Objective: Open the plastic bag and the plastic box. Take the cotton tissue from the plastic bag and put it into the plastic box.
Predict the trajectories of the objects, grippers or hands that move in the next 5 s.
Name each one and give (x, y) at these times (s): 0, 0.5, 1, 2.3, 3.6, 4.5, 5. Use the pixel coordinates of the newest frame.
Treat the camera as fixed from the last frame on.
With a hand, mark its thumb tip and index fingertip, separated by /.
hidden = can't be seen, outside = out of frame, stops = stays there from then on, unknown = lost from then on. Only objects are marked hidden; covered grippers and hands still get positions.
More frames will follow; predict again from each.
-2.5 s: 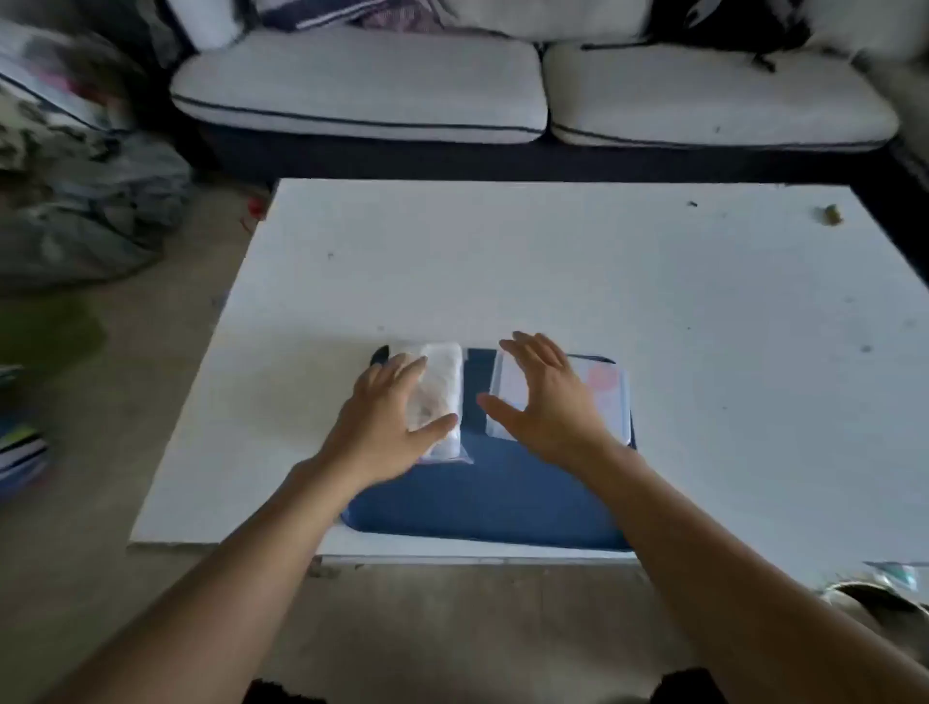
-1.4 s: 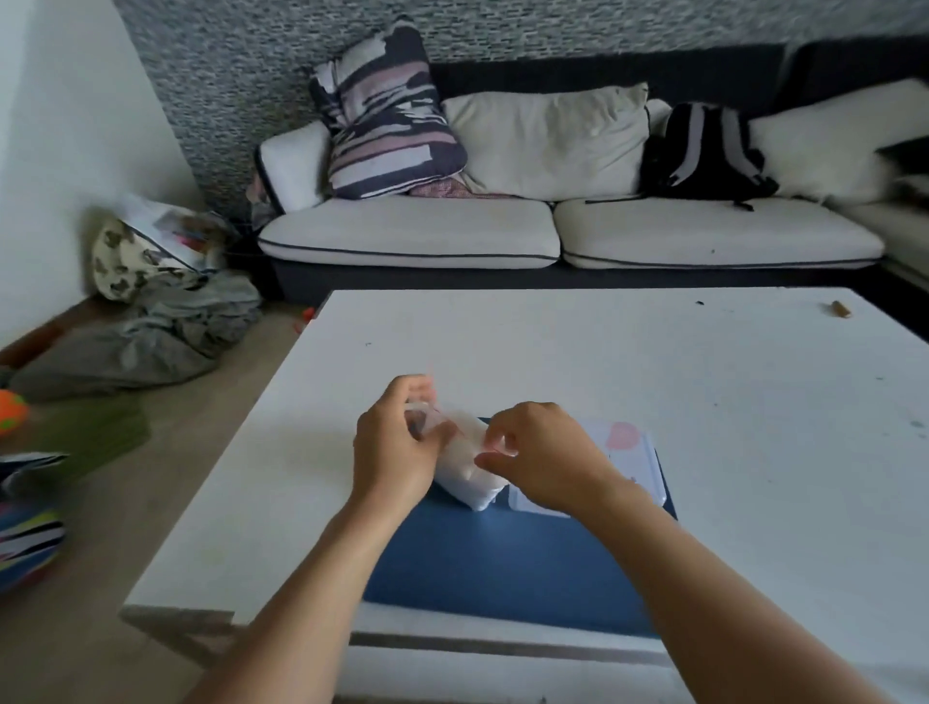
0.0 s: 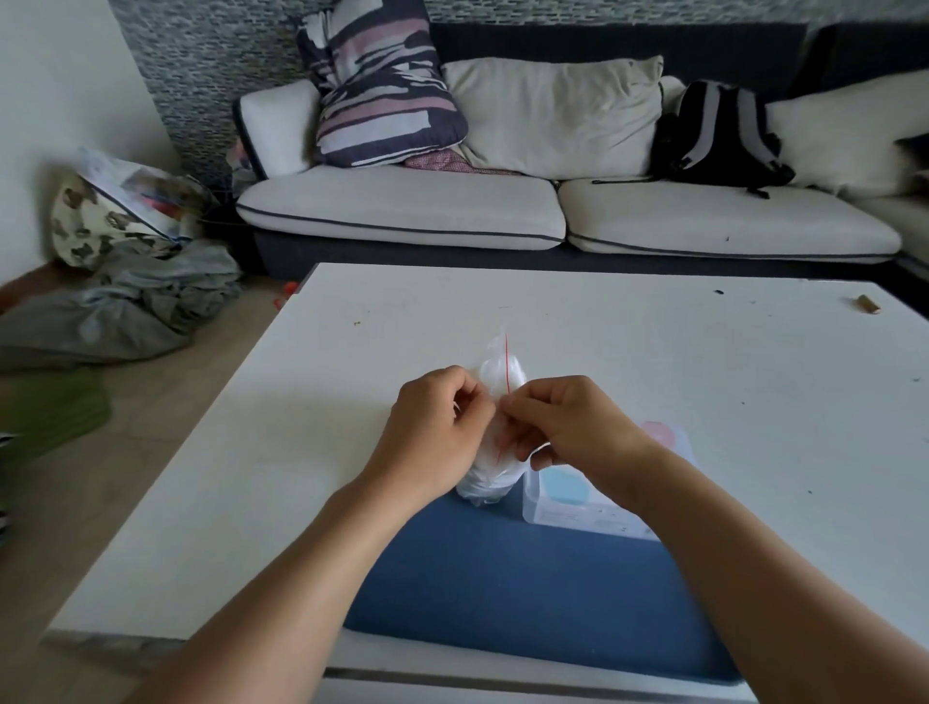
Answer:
clear zip bag of cotton tissues: (493, 428) (491, 430) (481, 428) (457, 428) (474, 460) (463, 470) (469, 494)
clear plastic box with hinged lid: (592, 496) (592, 496) (592, 496) (590, 493) (612, 585) stops
stack of white cotton tissues: hidden hidden hidden hidden hidden (484, 494) (525, 413)
left hand: (485, 394)/(484, 413) (482, 386)/(467, 411) (444, 357)/(435, 375) (539, 521)/(533, 473) (452, 436)/(445, 444) (443, 478)/(443, 432) (483, 470)/(472, 393)
right hand: (504, 403)/(501, 431) (515, 414)/(507, 437) (525, 399)/(531, 391) (621, 497)/(609, 477) (498, 460)/(474, 440) (498, 493)/(481, 470) (532, 429)/(513, 402)

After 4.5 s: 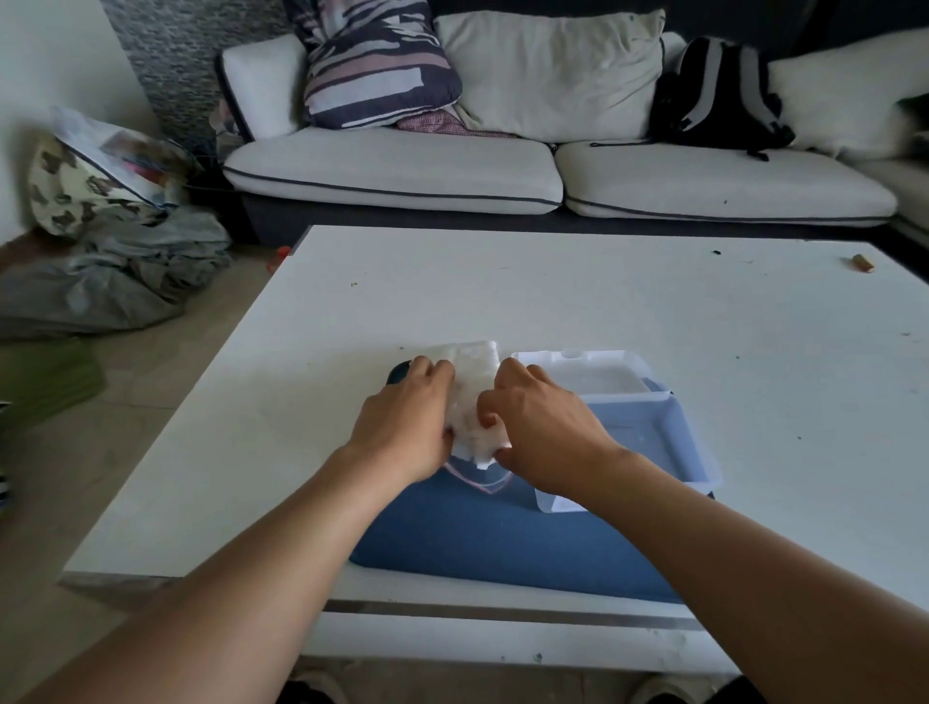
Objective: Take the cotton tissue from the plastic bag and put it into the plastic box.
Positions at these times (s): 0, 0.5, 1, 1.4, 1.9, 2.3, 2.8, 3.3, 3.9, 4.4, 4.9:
clear zip bag of cotton tissues: (467, 409) (478, 418) (478, 455) stops
stack of white cotton tissues: (486, 440) (528, 355) (517, 371) (449, 356) (458, 373) (462, 379) (515, 397) (515, 400) (515, 332) (531, 333) (535, 343)
single white cotton tissue: hidden (509, 510) (509, 510) (509, 510) (497, 515) (513, 424) (531, 400) (529, 400) hidden hidden hidden
left hand: (446, 425)/(445, 381) (488, 409)/(474, 340) (522, 330)/(515, 353) (460, 349)/(456, 356) (473, 373)/(468, 362) (474, 376)/(477, 365) (516, 385)/(534, 384) (509, 384)/(539, 386) (523, 360)/(522, 322) (521, 369)/(535, 318) (492, 348)/(524, 330)
right hand: (500, 438)/(483, 416) (535, 370)/(515, 346) (517, 377)/(513, 352) (504, 475)/(544, 472) (536, 508)/(518, 476) (535, 424)/(542, 418) (531, 386)/(525, 337) (527, 385)/(526, 321) (510, 354)/(520, 306) (501, 340)/(510, 328) (521, 327)/(515, 332)

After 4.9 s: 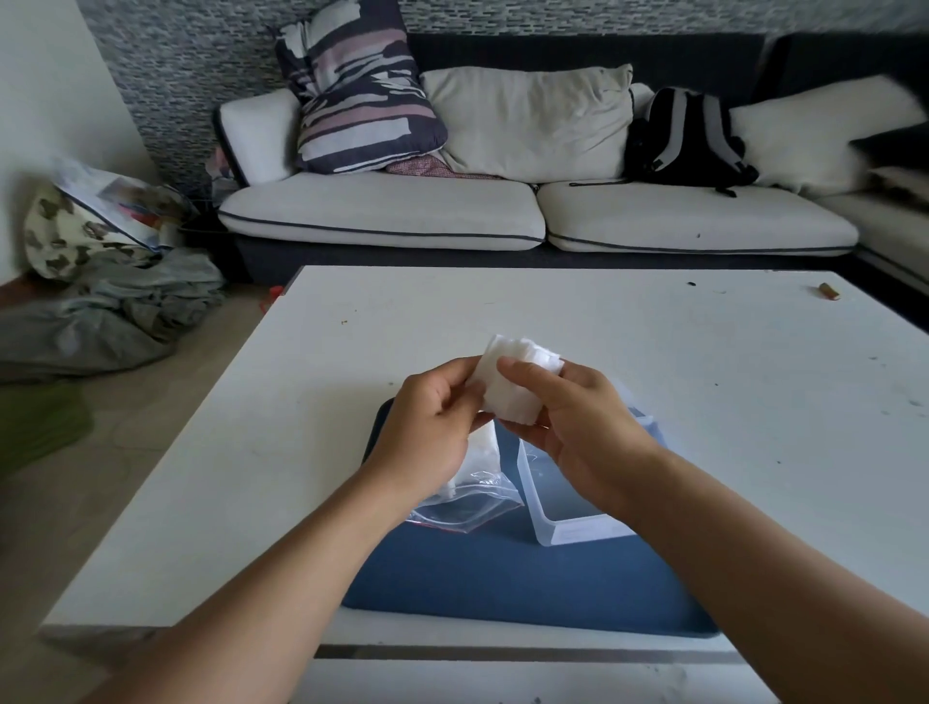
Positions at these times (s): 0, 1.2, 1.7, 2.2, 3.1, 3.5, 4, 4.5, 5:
stack of white cotton tissues: (515, 379) (463, 367) (474, 405) (469, 397) (480, 383) stops
left hand: (475, 384)/(505, 366) (515, 374)/(471, 336) (482, 350)/(513, 370) (485, 351)/(513, 371) (466, 358)/(491, 366) (457, 373)/(482, 364) (474, 386)/(485, 366) (467, 379)/(486, 343) (488, 354)/(477, 340)
right hand: (501, 364)/(496, 368) (468, 392)/(473, 361) (470, 457)/(468, 363) (475, 436)/(473, 355) (510, 374)/(504, 363) (513, 372)/(509, 369) (493, 397)/(493, 393) (471, 378)/(492, 397) (510, 386)/(517, 412)

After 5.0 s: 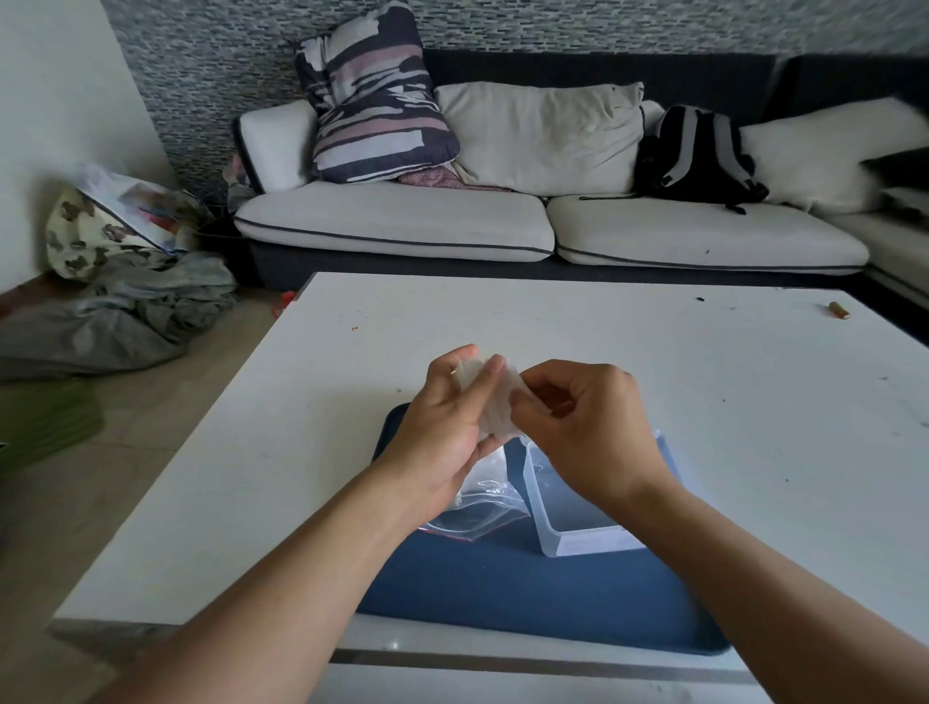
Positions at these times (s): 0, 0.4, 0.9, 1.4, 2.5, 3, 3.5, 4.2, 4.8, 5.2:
stack of white cotton tissues: (492, 396) (472, 396) (491, 402) (493, 397) (568, 416) (591, 409) (611, 411) (656, 469) (653, 477) (648, 475)
left hand: (499, 364)/(488, 350) (511, 363)/(494, 377) (504, 388)/(514, 367) (525, 375)/(529, 378) (553, 456)/(572, 402) (554, 407)/(568, 378) (574, 406)/(563, 380) (567, 517)/(567, 528) stops
right hand: (520, 396)/(526, 421) (498, 396)/(490, 421) (498, 404)/(510, 418) (516, 407)/(514, 411) (542, 444)/(508, 402) (559, 398)/(538, 378) (584, 400)/(584, 386) (643, 459)/(656, 433) (665, 453)/(640, 469) (641, 459)/(624, 452)

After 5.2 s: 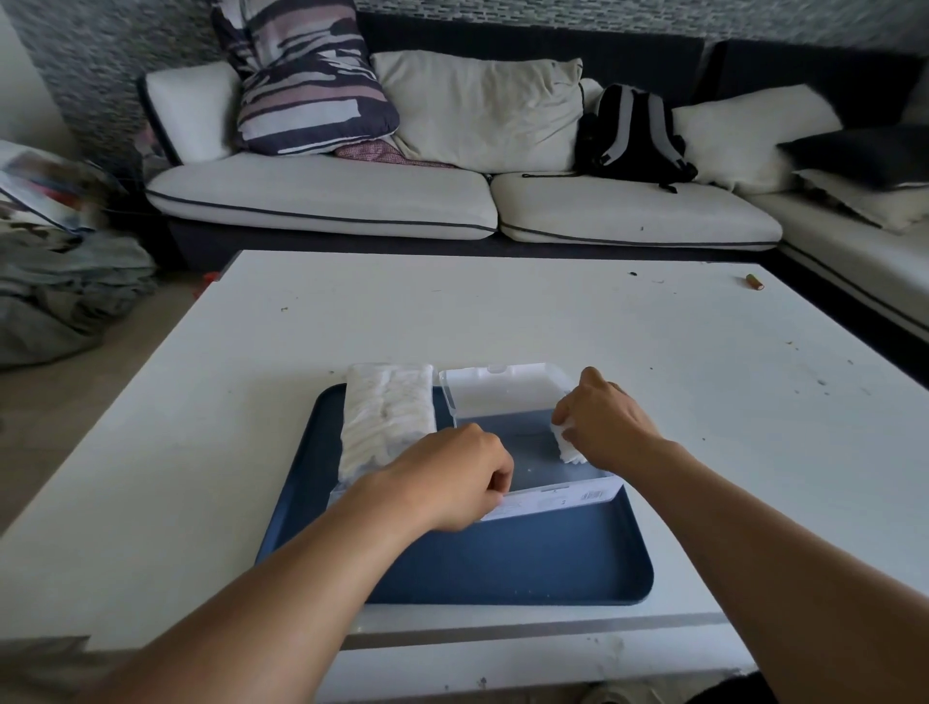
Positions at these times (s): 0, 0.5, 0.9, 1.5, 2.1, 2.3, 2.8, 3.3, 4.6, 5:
clear zip bag of cotton tissues: (385, 430) (385, 430) (385, 430) (370, 412) (353, 409) (359, 437) (384, 501) stops
stack of white cotton tissues: hidden hidden hidden hidden (376, 427) (402, 407) (436, 408) (430, 387) (425, 383) (423, 384)
left hand: (494, 485)/(495, 496) (498, 485)/(500, 473) (373, 510)/(323, 458) (359, 424)/(348, 433) (329, 419)/(330, 422) (316, 445)/(298, 439) (400, 330)/(456, 380) (409, 338)/(468, 354) (400, 334)/(455, 349) (399, 335)/(458, 356)
right hand: (572, 427)/(556, 421) (546, 407)/(549, 384) (414, 520)/(401, 530) (393, 434)/(392, 393) (367, 441)/(380, 421) (403, 422)/(392, 389) (439, 420)/(409, 404) (396, 436)/(434, 310) (387, 443)/(417, 312) (392, 446)/(411, 319)

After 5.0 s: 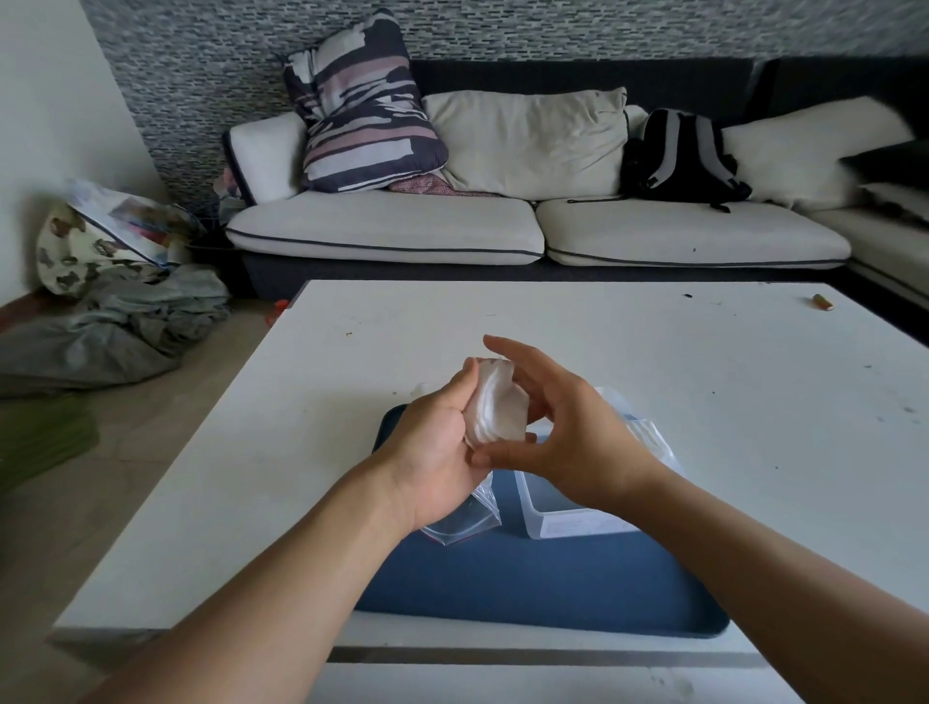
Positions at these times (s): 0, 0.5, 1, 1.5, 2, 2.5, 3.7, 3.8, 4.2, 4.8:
stack of white cotton tissues: (495, 405) (503, 407) (507, 400) (504, 400) (501, 413) (526, 409) (548, 431) (553, 429) (607, 423) (617, 460)
left hand: (472, 359)/(526, 378) (493, 368)/(529, 372) (475, 362)/(535, 380) (424, 324)/(469, 342) (440, 354)/(499, 384) (537, 375)/(552, 403) (547, 424)/(541, 400) (555, 426)/(531, 391) (566, 435)/(553, 402) (579, 517)/(570, 508)
right hand: (469, 463)/(484, 344) (474, 448)/(487, 341) (482, 416)/(506, 338) (469, 417)/(506, 333) (503, 383)/(513, 414) (546, 350)/(529, 391) (533, 389)/(534, 406) (541, 396)/(543, 414) (606, 408)/(627, 418) (610, 450)/(642, 432)

